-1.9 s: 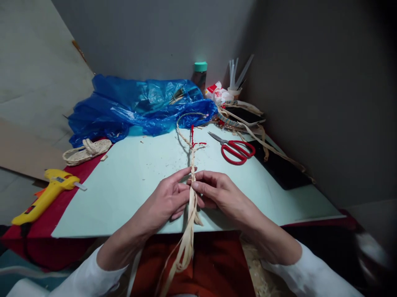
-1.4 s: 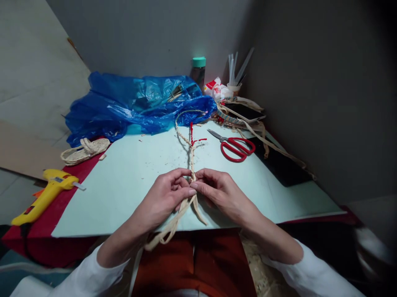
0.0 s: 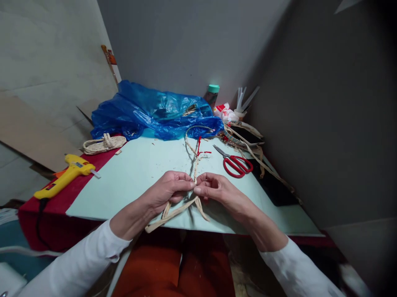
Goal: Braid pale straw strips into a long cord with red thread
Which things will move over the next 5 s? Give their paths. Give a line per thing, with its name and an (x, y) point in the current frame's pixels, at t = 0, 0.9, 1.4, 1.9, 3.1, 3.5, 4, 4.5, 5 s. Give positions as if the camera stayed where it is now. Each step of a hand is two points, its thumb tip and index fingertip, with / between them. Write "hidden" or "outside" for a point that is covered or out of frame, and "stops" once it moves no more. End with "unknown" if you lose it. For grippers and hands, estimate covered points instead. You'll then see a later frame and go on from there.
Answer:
left hand: (199, 185)/(192, 186) (197, 189)/(187, 188) (198, 187)/(191, 186) (199, 187)/(193, 187) (194, 185)/(189, 187) (200, 187)/(195, 191) (202, 190)/(195, 188) (205, 187)/(197, 187) (207, 190)/(200, 196)
right hand: (194, 190)/(197, 188) (198, 190)/(196, 190) (203, 202)/(205, 206) (194, 191)/(195, 195) (193, 184)/(196, 192) (199, 186)/(200, 193) (203, 187)/(203, 190) (206, 190)/(203, 193) (212, 193)/(210, 197)

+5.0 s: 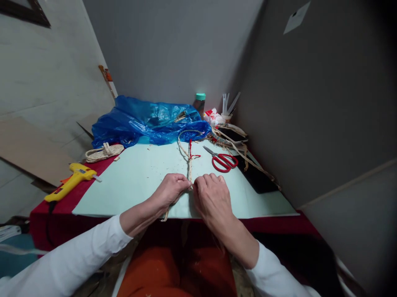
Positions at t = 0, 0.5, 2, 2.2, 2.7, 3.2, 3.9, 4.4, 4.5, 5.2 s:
left hand: (194, 183)/(188, 188) (192, 181)/(183, 185) (184, 202)/(187, 206) (182, 183)/(180, 188) (187, 185)/(184, 187) (188, 185)/(187, 192) (182, 184)/(188, 191) (181, 187)/(185, 193) (180, 186)/(183, 193) (191, 197)/(192, 204)
right hand: (199, 185)/(198, 190) (190, 189)/(187, 196) (186, 180)/(186, 187) (186, 180)/(186, 186) (187, 188)/(187, 187) (191, 198)/(184, 201) (184, 186)/(183, 180) (186, 181)/(188, 192) (185, 180)/(190, 195) (190, 180)/(187, 186)

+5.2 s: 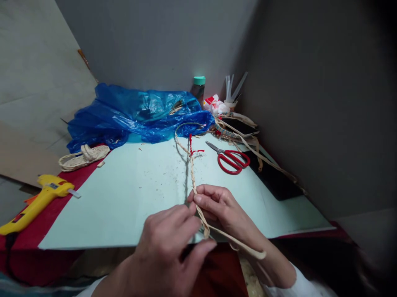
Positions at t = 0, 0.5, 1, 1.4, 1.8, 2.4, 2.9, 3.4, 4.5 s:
pale straw braid with red thread: (194, 181) (203, 173) (203, 173) (203, 174) (198, 175) (180, 163) (186, 156) (182, 156) (185, 161)
left hand: (198, 226)/(200, 231) (208, 176)/(207, 176) (211, 177)/(208, 177) (208, 181)/(204, 170) (207, 182)/(197, 166) (186, 168)/(179, 154) (185, 168)/(185, 164) (186, 167)/(184, 165) (186, 172)/(190, 171)
right hand: (194, 196)/(191, 204) (206, 192)/(205, 198) (207, 189)/(208, 203) (203, 188)/(203, 199) (200, 186)/(203, 203) (183, 172)/(189, 186) (184, 166)/(182, 165) (190, 164)/(188, 158) (194, 163)/(194, 168)

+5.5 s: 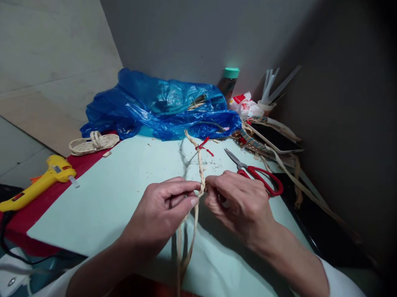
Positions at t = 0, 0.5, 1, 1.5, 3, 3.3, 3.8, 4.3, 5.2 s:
pale straw braid with red thread: (202, 179) (201, 176) (202, 175) (199, 179) (169, 174) (179, 177) (181, 177) (182, 187) (188, 196)
red-handled scissors: (252, 175) (252, 175) (252, 175) (252, 175) (207, 202) (204, 201) (208, 206) (242, 171) (245, 177)
left hand: (199, 196)/(204, 188) (199, 193)/(204, 180) (198, 194)/(206, 178) (201, 195)/(207, 184) (173, 176)/(177, 171) (181, 193)/(186, 186) (181, 192)/(186, 191) (182, 201)/(189, 194) (174, 225)/(181, 218)
right hand: (209, 190)/(205, 195) (206, 189)/(203, 187) (205, 192)/(208, 207) (206, 204)/(214, 221) (199, 223)/(203, 186) (202, 214)/(201, 187) (214, 210)/(203, 193) (244, 174)/(245, 167) (187, 204)/(186, 209)

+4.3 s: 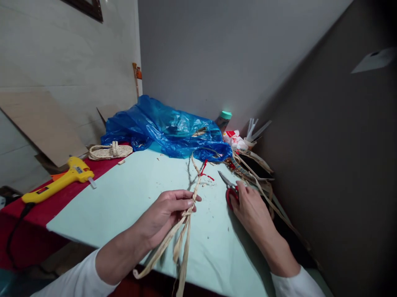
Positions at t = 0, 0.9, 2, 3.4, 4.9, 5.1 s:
pale straw braid with red thread: (195, 195) (200, 202) (201, 203) (202, 207) (206, 210) (208, 209)
left hand: (196, 205)/(199, 201) (192, 220)/(194, 217) (200, 225)/(198, 207) (204, 225)/(204, 227) (199, 223)/(199, 223) (192, 222)/(191, 226)
right hand: (235, 193)/(235, 187) (200, 206)/(197, 212) (194, 226)/(201, 219) (207, 223)/(205, 229) (204, 227)/(212, 228) (206, 224)/(211, 229)

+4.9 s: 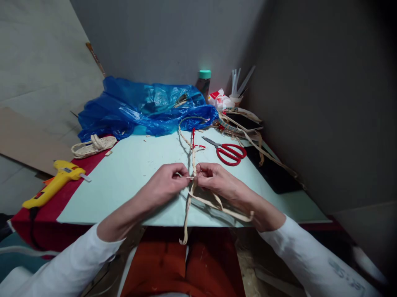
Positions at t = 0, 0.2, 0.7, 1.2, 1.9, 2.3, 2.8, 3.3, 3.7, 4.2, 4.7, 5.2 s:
pale straw braid with red thread: (194, 168) (195, 167) (192, 168) (189, 168) (187, 168) (186, 168) (191, 169) (192, 170) (192, 168) (191, 169) (191, 171) (192, 165)
left hand: (189, 181)/(190, 181) (182, 181)/(182, 185) (198, 176)/(197, 179) (192, 175)/(190, 176) (192, 177)/(188, 175) (188, 179)/(188, 176) (192, 180)/(190, 180) (191, 178)/(192, 180) (191, 178)/(191, 178) (189, 176)/(188, 179) (188, 175)/(185, 181) (194, 174)/(195, 172)
right hand: (195, 183)/(202, 182) (196, 179)/(202, 182) (196, 181)/(199, 192) (195, 181)/(193, 193) (195, 181)/(205, 193) (198, 182)/(200, 196) (200, 187)/(204, 202) (193, 198)/(191, 210) (195, 177)/(197, 179) (188, 181)/(197, 191) (190, 182)/(202, 196) (196, 179)/(196, 197)

